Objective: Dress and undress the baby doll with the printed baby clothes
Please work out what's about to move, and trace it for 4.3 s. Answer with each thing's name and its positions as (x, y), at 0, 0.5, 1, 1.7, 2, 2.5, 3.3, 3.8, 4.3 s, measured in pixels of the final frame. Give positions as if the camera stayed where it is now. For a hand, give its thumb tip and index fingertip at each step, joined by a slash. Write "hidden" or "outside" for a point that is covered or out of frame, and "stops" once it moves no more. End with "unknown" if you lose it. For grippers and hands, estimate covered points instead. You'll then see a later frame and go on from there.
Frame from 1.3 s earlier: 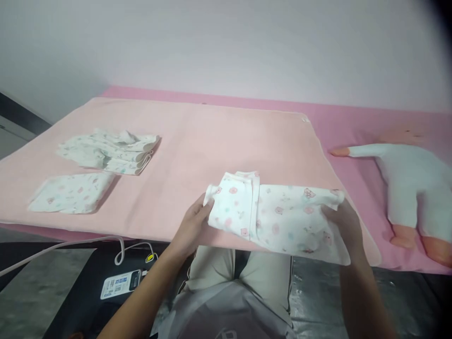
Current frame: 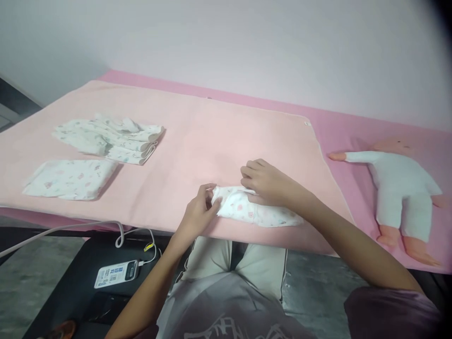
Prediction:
white printed baby shirt: (254, 208) (256, 209) (256, 214) (269, 206) (268, 166) (263, 172) (249, 160) (251, 158) (251, 157)
left hand: (221, 198)/(216, 188) (239, 180)/(237, 168) (251, 210)/(248, 183) (213, 170)/(208, 171) (227, 124)/(219, 124) (209, 126)/(202, 130) (199, 129)/(197, 123) (249, 141)/(244, 142) (246, 141)/(243, 140)
right hand: (247, 194)/(250, 193) (229, 220)/(244, 216) (249, 202)/(258, 207) (338, 183)/(329, 183) (306, 141)/(308, 143) (312, 148)/(313, 150) (298, 151)/(298, 150) (251, 176)/(257, 178) (237, 170)/(247, 173)

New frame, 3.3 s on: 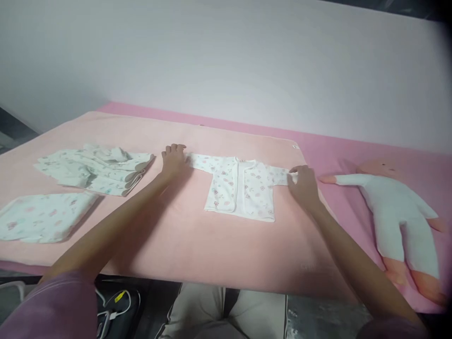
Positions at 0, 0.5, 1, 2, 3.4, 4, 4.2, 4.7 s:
left hand: (190, 158)/(188, 151) (239, 168)/(235, 168) (236, 168)/(234, 167) (227, 162)/(229, 156) (271, 162)/(266, 171) (266, 174)/(268, 164) unknown
right hand: (288, 177)/(289, 176) (242, 206)/(248, 207) (227, 200)/(236, 204) (194, 222)/(188, 202) (290, 203)/(296, 210) (266, 208)/(256, 193) unknown

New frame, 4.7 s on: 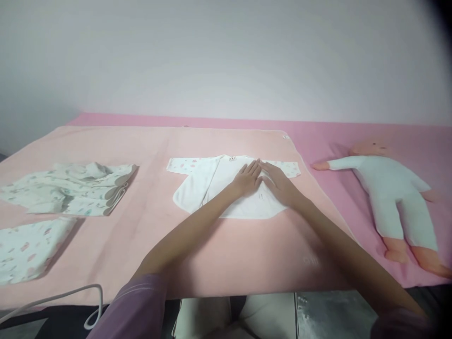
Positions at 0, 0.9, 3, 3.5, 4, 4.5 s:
white printed baby shirt: (230, 186) (240, 188) stops
left hand: (261, 175)/(261, 162) (260, 204)/(261, 185) outside outside outside/(181, 338) outside/(184, 335)
right hand: (263, 181)/(258, 165) (264, 212)/(265, 188) outside outside/(182, 336) (189, 338)/(189, 318) (192, 323)/(189, 310)

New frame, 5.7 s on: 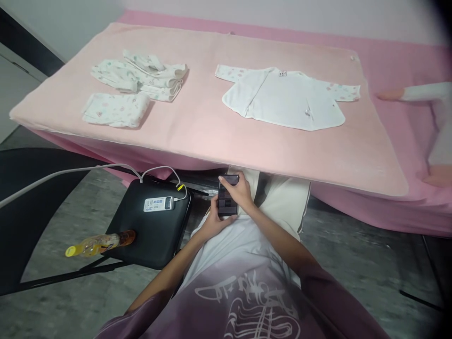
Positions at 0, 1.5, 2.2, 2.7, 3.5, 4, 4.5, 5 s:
left hand: (236, 216)/(223, 195) (234, 212)/(222, 195) (236, 213)/(223, 194) (236, 213)/(222, 194) (236, 213)/(223, 194) (227, 204)/(223, 191) (217, 204)/(221, 187) (220, 205)/(224, 188)
right hand: (220, 177)/(231, 177) (230, 188)/(230, 171) (221, 179)/(231, 179) (231, 178)/(232, 178) (230, 188)/(232, 174) (239, 183)/(236, 170) (248, 195)/(227, 188) (247, 201)/(224, 198)

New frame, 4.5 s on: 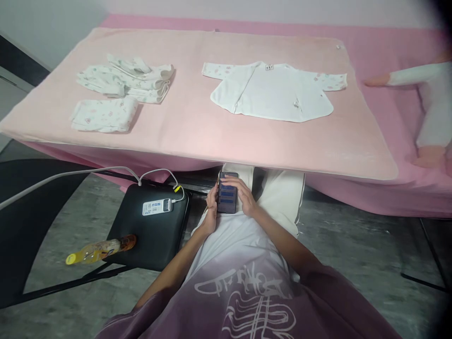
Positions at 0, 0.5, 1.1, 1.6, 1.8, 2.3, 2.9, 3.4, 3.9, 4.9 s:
left hand: (213, 202)/(217, 185) (216, 202)/(220, 185) (216, 203)/(219, 185) (216, 203)/(218, 185) (216, 203)/(219, 185) (216, 203)/(218, 185) (214, 202)/(217, 184) (206, 199)/(217, 177) (275, 129)/(290, 123) (269, 75)/(262, 70)
right hand: (241, 190)/(222, 185) (240, 196)/(219, 195) (237, 198)/(220, 197) (238, 198)/(221, 196) (236, 201)/(219, 197) (238, 200)/(220, 196) (238, 200)/(220, 196) (273, 199)/(254, 191) unknown

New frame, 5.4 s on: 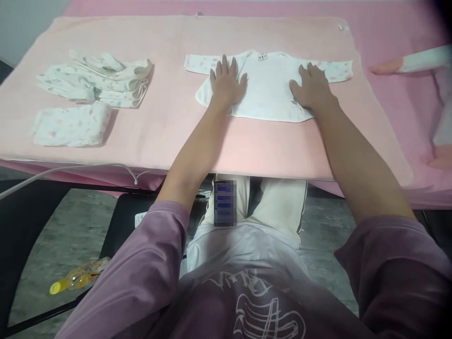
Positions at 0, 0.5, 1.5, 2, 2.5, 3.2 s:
left hand: (261, 86)/(252, 68) (245, 63)/(240, 60) (233, 64)/(230, 53) (231, 59)/(210, 56) (221, 64)/(202, 55) (225, 59)/(205, 57)
right hand: (292, 81)/(302, 65) (290, 79)/(299, 68) (301, 72)/(309, 61) (306, 74)/(334, 63) (310, 75)/(339, 61) (309, 75)/(337, 64)

